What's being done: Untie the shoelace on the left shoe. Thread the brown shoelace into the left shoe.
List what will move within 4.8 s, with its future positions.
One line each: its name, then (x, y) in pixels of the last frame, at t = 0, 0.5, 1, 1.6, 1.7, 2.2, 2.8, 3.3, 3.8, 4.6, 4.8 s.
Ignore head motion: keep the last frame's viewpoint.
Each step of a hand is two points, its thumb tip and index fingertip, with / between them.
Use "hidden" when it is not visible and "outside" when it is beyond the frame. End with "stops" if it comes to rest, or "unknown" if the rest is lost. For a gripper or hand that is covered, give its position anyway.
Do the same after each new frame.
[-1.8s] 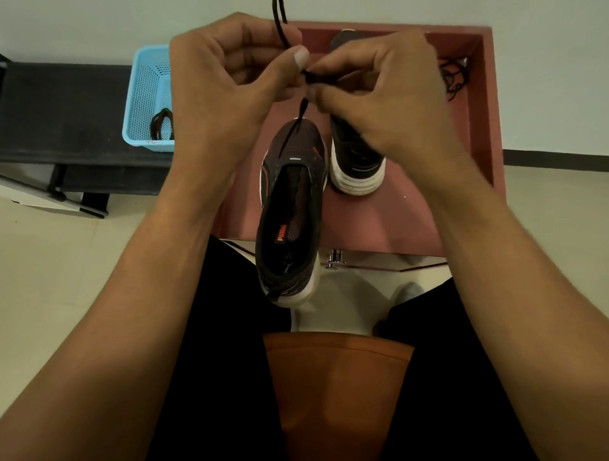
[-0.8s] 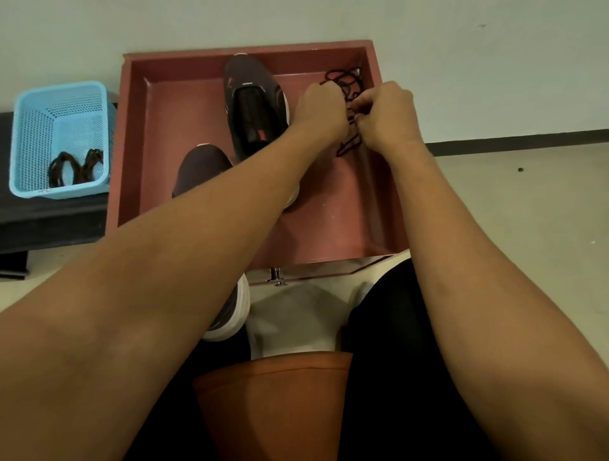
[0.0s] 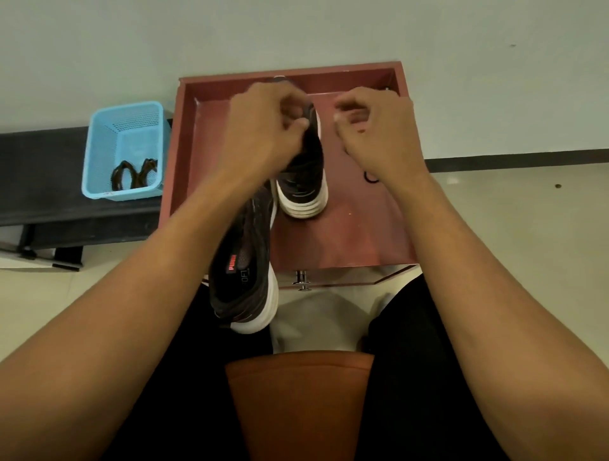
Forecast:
dark sneaker with white sole: (244, 247) (244, 247) (239, 245) (231, 219) (232, 219) (232, 230) stops
brown shoelace: (124, 176) (124, 176) (124, 176) (124, 176) (124, 176) (124, 176) (124, 176) (124, 176) (120, 170) (93, 161) (77, 148)
left hand: (293, 121)/(299, 105) (222, 246)/(206, 223) (210, 258)/(207, 245) (206, 228)/(207, 218) (207, 225)/(209, 216) (202, 205)/(171, 159) (92, 186)/(76, 159) (101, 167)/(93, 153) (105, 164)/(88, 150) (77, 138)/(69, 133) (57, 124)/(53, 119)
right hand: (330, 119)/(325, 113) (241, 198)/(246, 185) (240, 250)/(238, 224) (234, 215)/(228, 195) (234, 212)/(229, 192) (198, 176)/(205, 143) (111, 158)/(113, 132) (115, 156)/(109, 150) (119, 154)/(114, 155) (100, 137)/(89, 135) (84, 121)/(74, 115)

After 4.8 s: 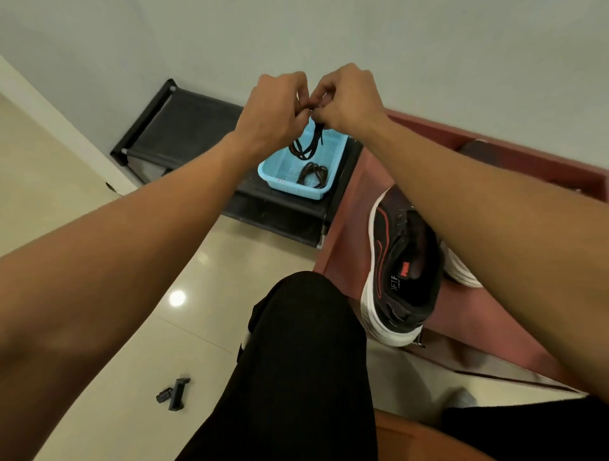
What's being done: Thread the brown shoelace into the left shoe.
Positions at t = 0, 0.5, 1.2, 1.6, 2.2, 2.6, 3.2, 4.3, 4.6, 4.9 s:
brown shoelace: (307, 136) (468, 210) (501, 228) (490, 217) (517, 255) (494, 281) (477, 292) (459, 297) stops
left hand: (305, 111)/(303, 106) (455, 199)/(450, 192) (490, 204)/(471, 195) (489, 199)/(466, 190) (514, 238)/(500, 227) (500, 229)/(498, 224) (432, 211)/(429, 209) (431, 222)/(429, 217) (429, 221)/(427, 216) (432, 218)/(427, 212)
right hand: (322, 116)/(317, 108) (469, 204)/(465, 193) (515, 223)/(521, 214) (497, 219)/(496, 216) (557, 188)/(579, 209) (533, 193)/(552, 198) (486, 207)/(485, 204) (447, 210)/(445, 210) (447, 211)/(449, 214) (446, 208)/(447, 221)

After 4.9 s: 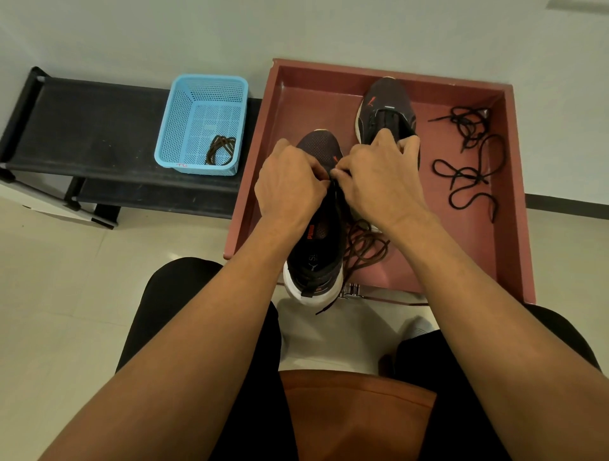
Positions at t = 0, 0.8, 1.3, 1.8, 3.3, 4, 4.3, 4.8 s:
dark sneaker with white sole: (316, 221) (318, 222) (326, 224) (329, 217) (319, 226) (317, 224) stops
brown shoelace: (363, 246) (359, 255) (373, 256) (371, 259) (369, 273) (395, 238) (397, 236) (366, 283)
left hand: (329, 175)/(324, 171) (321, 173)/(313, 172) (325, 180)/(314, 178) (315, 186)/(304, 186) (307, 178)/(309, 172) (293, 187)/(304, 177) (298, 175)/(302, 181) (286, 166)/(289, 179)
right hand: (338, 164)/(345, 176) (346, 201)/(350, 199) (334, 182)/(345, 175) (344, 181)/(359, 175) (327, 170)/(329, 178) (330, 176)/(322, 185) (327, 181)/(321, 185) (312, 182)/(318, 173)

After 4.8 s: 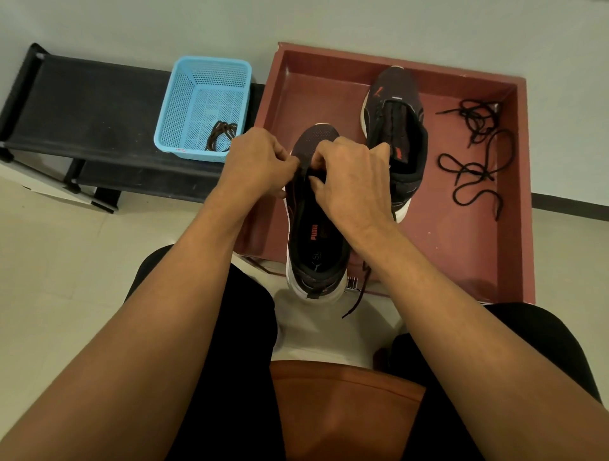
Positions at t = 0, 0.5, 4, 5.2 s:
brown shoelace: (364, 278) (286, 158) hidden (274, 168)
left hand: (287, 155)/(290, 168) (260, 133)/(257, 147) unknown

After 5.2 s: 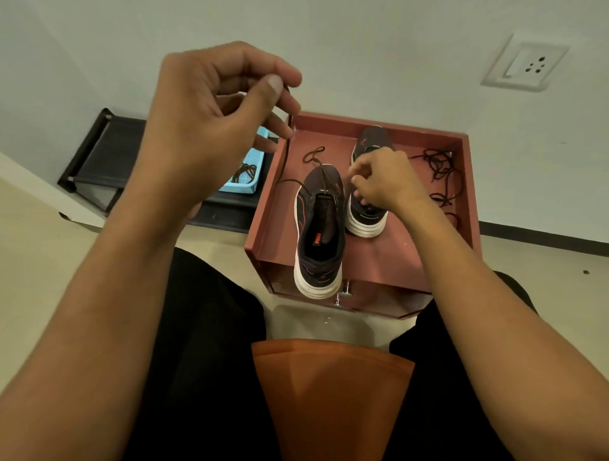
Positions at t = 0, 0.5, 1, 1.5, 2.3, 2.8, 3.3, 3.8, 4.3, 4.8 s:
dark sneaker with white sole: (320, 231) (320, 231) (320, 231) (320, 231) (320, 231) (321, 227) (322, 229) (321, 230) (319, 229) (307, 231)
brown shoelace: (293, 180) (287, 176) (344, 125) (324, 83) (357, 148) (301, 150) (311, 151) stops
left hand: (271, 77)/(289, 79) (263, 63)/(282, 65) outside outside (315, 121)/(320, 97) (319, 191)/(303, 197) (318, 199)/(310, 198) (310, 203)/(310, 199) (305, 202)/(307, 198) (301, 200)/(301, 196)
right hand: (362, 177)/(350, 181) (320, 173)/(318, 163) outside outside (438, 64)/(425, 63) (335, 167)/(335, 166) (321, 194)/(319, 187) (317, 195)/(317, 193) (313, 191)/(315, 192) (306, 195)/(308, 195)

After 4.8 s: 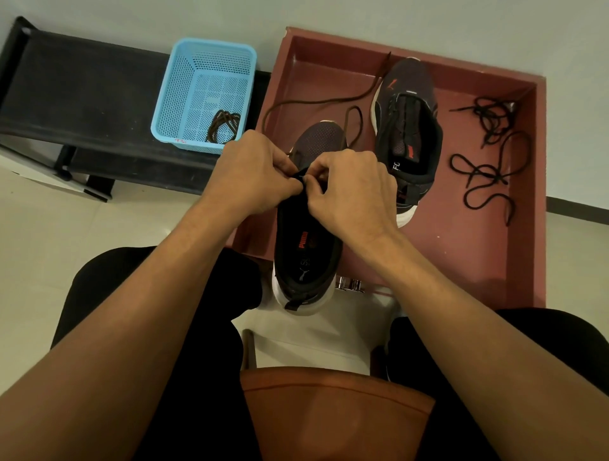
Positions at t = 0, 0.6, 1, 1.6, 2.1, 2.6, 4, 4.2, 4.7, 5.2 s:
brown shoelace: (316, 102) (314, 102) (314, 102) (311, 103) (279, 128) (300, 108) (264, 150) (294, 112) stops
left hand: (300, 180)/(301, 174) (296, 183)/(295, 174) (299, 181)/(296, 178) (290, 173)/(294, 179) (253, 163)/(252, 168) (295, 179)/(299, 170) (243, 162)/(247, 153) (294, 187)/(297, 180) (289, 183)/(289, 174) (291, 185)/(291, 176)
right hand: (309, 173)/(311, 171) (306, 174)/(306, 172) (308, 176)/(308, 175) (302, 176)/(304, 169) (303, 182)/(313, 172) stops

